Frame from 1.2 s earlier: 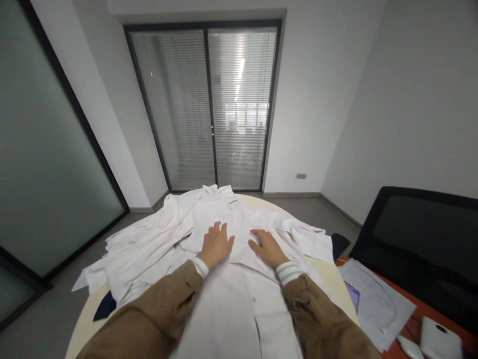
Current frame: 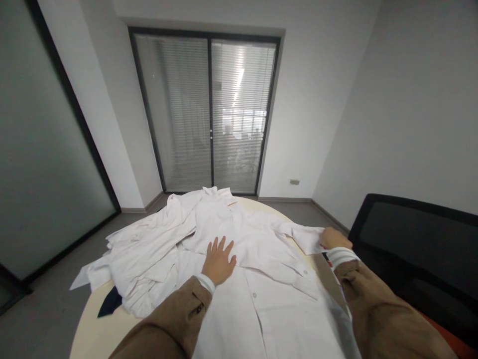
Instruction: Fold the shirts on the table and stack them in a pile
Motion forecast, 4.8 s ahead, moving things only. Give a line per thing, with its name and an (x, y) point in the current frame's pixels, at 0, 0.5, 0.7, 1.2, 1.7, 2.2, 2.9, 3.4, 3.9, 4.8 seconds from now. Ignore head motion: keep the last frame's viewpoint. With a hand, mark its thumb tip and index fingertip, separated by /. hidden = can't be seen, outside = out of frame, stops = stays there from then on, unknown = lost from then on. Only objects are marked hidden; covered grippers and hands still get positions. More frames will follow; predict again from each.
white button-up shirt: (245, 271) (246, 272) (247, 274) (247, 274) (243, 273) (247, 274) (254, 274) (255, 272) (256, 274) (247, 278)
left hand: (233, 257)/(233, 243) (233, 255)/(232, 241) (227, 243)/(228, 236) (242, 257)/(242, 246) (247, 269)/(268, 267) (248, 252)/(247, 256) (263, 223)/(266, 220) (261, 212)/(261, 210) (264, 216)/(261, 204) (252, 272)/(248, 241)
right hand: (324, 237)/(325, 238) (294, 200)/(295, 195) (261, 227)/(259, 227) (288, 216)/(290, 212) (285, 227)/(285, 230) (281, 230)/(283, 237) (277, 233)/(271, 227) (277, 233)/(273, 230) (283, 229)/(282, 232) (280, 231)/(280, 227)

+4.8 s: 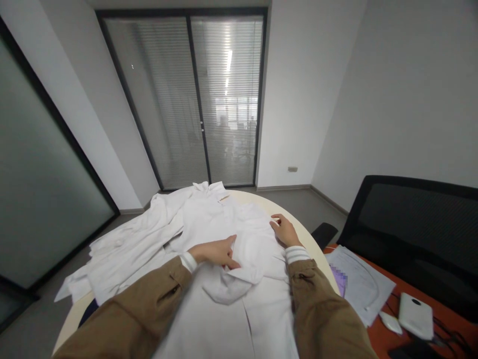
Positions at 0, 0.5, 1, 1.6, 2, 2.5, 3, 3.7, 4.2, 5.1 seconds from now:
white button-up shirt: (238, 275) (232, 276) (233, 272) (231, 271) (231, 269) (233, 269) (233, 269) (230, 260) stops
left hand: (238, 271)/(237, 237) (220, 311)/(217, 291) (230, 296)/(228, 293) (193, 255)/(198, 250) (189, 257)/(195, 256) (191, 263)/(196, 256) (197, 270)/(203, 261) (195, 268)/(202, 261) (194, 268)/(202, 262) (191, 263)/(198, 257)
right hand: (272, 223)/(272, 218) (273, 223)/(271, 218) (272, 224)/(271, 220) (279, 221)/(273, 218) (277, 235)/(268, 226) (280, 226)/(275, 223) (284, 226)/(278, 222) (256, 206)/(253, 206) (254, 206)/(255, 207) (263, 213)/(270, 217)

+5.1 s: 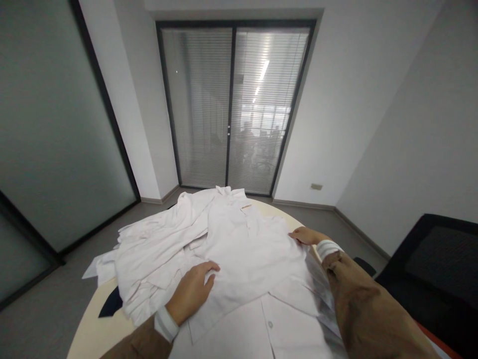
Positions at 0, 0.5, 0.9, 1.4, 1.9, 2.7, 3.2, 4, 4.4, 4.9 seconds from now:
white button-up shirt: (251, 279) (254, 286) (253, 288) (252, 289) (249, 294) (246, 299) (240, 289) (252, 280) (255, 281) (261, 286)
left hand: (212, 275)/(219, 270) (212, 275)/(218, 271) (211, 283)/(218, 272) (217, 300)/(226, 278) (201, 260)/(205, 254) (215, 264)/(223, 258) (220, 288)/(225, 279) (242, 293)/(248, 284) (247, 347)/(274, 358) outside/(255, 336)
right hand: (289, 233)/(296, 240) (301, 238)/(303, 243) (294, 240)/(297, 236) (273, 252)/(277, 239) (235, 259)/(241, 243) (226, 243)/(229, 236) (216, 232)/(221, 223) (238, 215)/(237, 224) (243, 220)/(244, 221) (245, 228)/(249, 228)

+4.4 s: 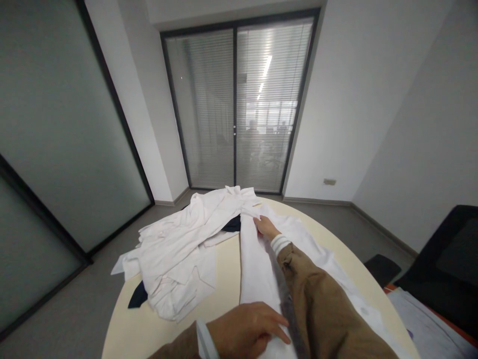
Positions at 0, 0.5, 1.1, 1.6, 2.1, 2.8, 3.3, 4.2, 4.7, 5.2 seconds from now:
white button-up shirt: (270, 277) (276, 283) (289, 299) (293, 300) (291, 299) (278, 278) (273, 275) (288, 299) (287, 297) (280, 285)
left hand: (266, 340)/(294, 352) outside/(273, 330) outside outside outside outside/(294, 320) (291, 340)/(293, 324) outside/(285, 333) outside/(302, 333) outside/(304, 336)
right hand: (255, 218)/(255, 219) (257, 226)/(260, 226) (264, 254)/(272, 258) (269, 249)/(267, 246) (270, 255)/(268, 247) (257, 220)/(259, 224) (258, 215)/(260, 214) (315, 251)/(322, 254) (311, 248)/(322, 262) (312, 241)/(313, 242)

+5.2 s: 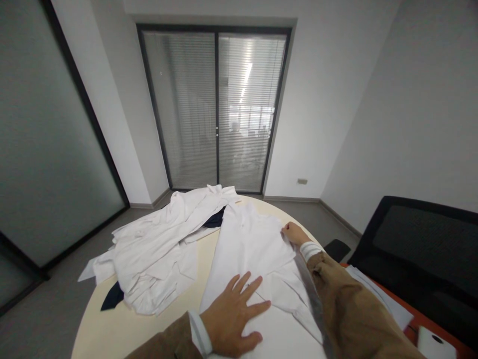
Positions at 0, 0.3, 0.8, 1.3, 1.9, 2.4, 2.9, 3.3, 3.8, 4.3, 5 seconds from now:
white button-up shirt: (257, 271) (258, 271) (259, 273) (260, 277) (261, 277) (261, 277) (260, 276) (259, 276) (253, 272) (249, 275) (249, 278)
right hand: (283, 230)/(284, 232) (277, 225)/(279, 220) (285, 246)/(282, 240) (295, 248)/(290, 241) (290, 244)/(291, 248) (291, 244)/(293, 246) (287, 240)/(295, 246) (276, 238)/(282, 240) (253, 232)/(256, 225) (260, 254)/(248, 242) (253, 243)/(251, 242)

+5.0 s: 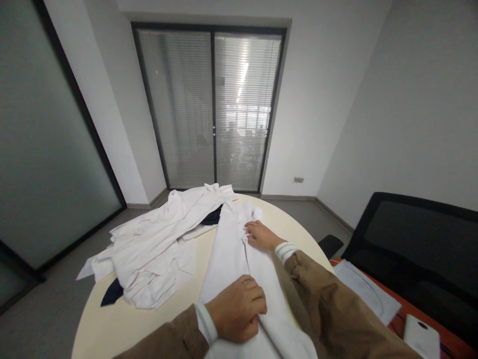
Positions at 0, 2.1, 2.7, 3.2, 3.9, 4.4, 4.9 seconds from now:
white button-up shirt: (245, 271) (244, 278) (245, 271) (241, 263) (238, 261) (244, 260) (245, 259)
left hand: (257, 323)/(262, 316) outside (271, 344)/(289, 324) (274, 314)/(268, 311) (271, 324)/(265, 278) (273, 317)/(273, 284) (261, 306)/(266, 290)
right hand: (249, 238)/(248, 238) (252, 245)/(243, 231) (258, 226)/(253, 221) (257, 208)/(253, 203) (245, 218)/(244, 212) (243, 213)/(248, 203) (237, 207)/(241, 208)

